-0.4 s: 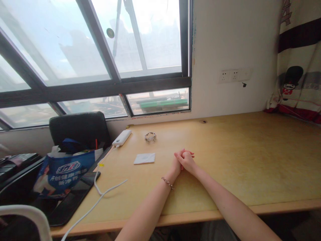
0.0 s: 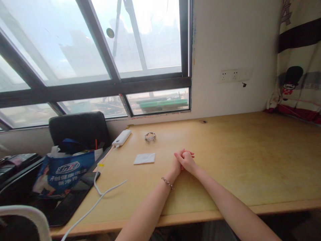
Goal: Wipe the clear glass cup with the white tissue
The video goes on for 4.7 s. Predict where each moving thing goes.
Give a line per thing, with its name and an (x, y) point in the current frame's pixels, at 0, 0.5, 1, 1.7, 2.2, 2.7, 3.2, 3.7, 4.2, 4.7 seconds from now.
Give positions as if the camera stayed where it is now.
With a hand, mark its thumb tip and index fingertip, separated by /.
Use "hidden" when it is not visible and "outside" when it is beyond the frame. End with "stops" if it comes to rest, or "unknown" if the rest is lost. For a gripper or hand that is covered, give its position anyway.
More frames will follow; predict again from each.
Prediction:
white tissue: (145, 159) (145, 159) (145, 159) (143, 159) (181, 149) (181, 150) (181, 147) stops
left hand: (183, 148)/(192, 155) (183, 148)/(191, 155) (183, 148)/(191, 155) (168, 150)/(158, 144) (180, 155)/(178, 153) (177, 149)/(178, 153) (175, 145)/(175, 145) (178, 146)/(179, 147) (180, 148)/(181, 148) (177, 147)/(177, 148)
right hand: (175, 154)/(180, 164) (175, 154)/(180, 164) (175, 154)/(181, 164) (183, 147)/(184, 159) (189, 143)/(186, 153) (189, 144)/(188, 148) (185, 145)/(184, 143) (188, 143)/(188, 143) (185, 148)/(185, 144) (184, 149)/(184, 147)

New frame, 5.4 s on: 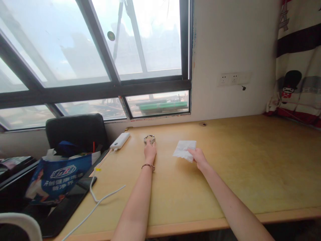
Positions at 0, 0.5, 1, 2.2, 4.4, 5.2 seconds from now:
white tissue: (185, 150) (189, 153) (192, 142) (188, 153) (189, 157) (189, 155)
clear glass cup: (149, 140) (154, 139) (187, 146) (178, 150) (185, 151) (187, 152)
left hand: (155, 143)/(152, 140) (157, 144)/(156, 142) (189, 156)/(189, 151) (182, 152)/(177, 152) (182, 151)/(187, 150) (183, 152)/(188, 152)
right hand: (187, 150)/(186, 150) (191, 147)/(190, 152) (191, 144)/(186, 146) (189, 145)/(186, 153) (186, 151)/(186, 155) (190, 149)/(188, 153)

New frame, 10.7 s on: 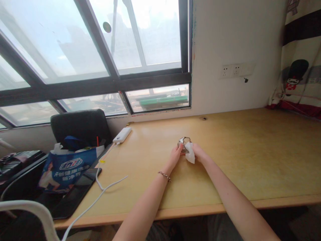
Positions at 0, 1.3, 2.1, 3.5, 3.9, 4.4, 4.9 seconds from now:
white tissue: (190, 153) (188, 146) (182, 147) (180, 141) (180, 140) (181, 141) (179, 141)
clear glass cup: (185, 145) (189, 138) (181, 145) (188, 145) (186, 146) stops
left hand: (183, 144)/(187, 144) (181, 143)/(184, 146) (182, 145)/(184, 149) (188, 150)/(190, 151) (188, 149)/(188, 150) (187, 149)/(189, 152) (186, 149)/(185, 153)
right hand: (184, 144)/(183, 148) (191, 140)/(188, 142) (184, 146)/(185, 140) (191, 136)/(188, 143) (190, 138)/(186, 142) stops

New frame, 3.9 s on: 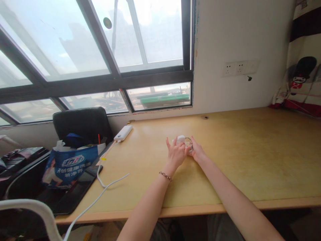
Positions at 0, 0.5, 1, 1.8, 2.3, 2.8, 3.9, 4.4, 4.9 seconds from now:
clear glass cup: (187, 145) (186, 145) (186, 145) (186, 144) (186, 144) (184, 140) (189, 138) (188, 140) (184, 150)
left hand: (189, 148)/(188, 149) (188, 148)/(190, 151) (187, 148)/(186, 152) (187, 147)/(191, 146) (187, 146)/(189, 151) (191, 148)/(191, 145) (179, 141)/(181, 140) (183, 143)/(183, 136) (184, 143)/(185, 140)
right hand: (191, 137)/(187, 141) (189, 139)/(185, 142) (189, 139)/(186, 142) (189, 138)/(186, 140) (190, 137)/(188, 141) (189, 137)/(187, 136) (195, 133)/(195, 134) (196, 135)/(195, 136) (186, 141)/(187, 142)

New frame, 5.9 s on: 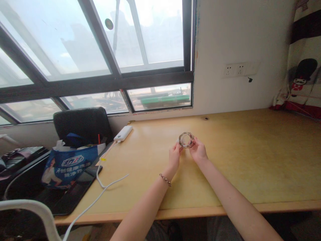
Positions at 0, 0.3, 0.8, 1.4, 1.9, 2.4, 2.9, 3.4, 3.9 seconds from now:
white tissue: (180, 143) (176, 140) (179, 139) (173, 138) (174, 137) (178, 139) (178, 139) (176, 139) (175, 138)
clear glass cup: (187, 140) (185, 142) (185, 141) (178, 140) (182, 144) (184, 144) (185, 141) (181, 144) (180, 146)
left hand: (180, 143)/(184, 142) (180, 143)/(179, 139) (179, 142)/(183, 142) (173, 140)/(177, 139) (170, 139)/(177, 141) (177, 141)/(181, 141) (179, 142)/(185, 142) (175, 140)/(181, 143) (175, 140)/(178, 139)
right hand: (194, 137)/(193, 138) (191, 139)/(191, 140) (192, 138)/(191, 136) (183, 143)/(184, 136) (188, 138)/(185, 143) (188, 139)/(184, 142) (189, 139)/(188, 143) (189, 138)/(185, 148) (187, 141)/(185, 145)

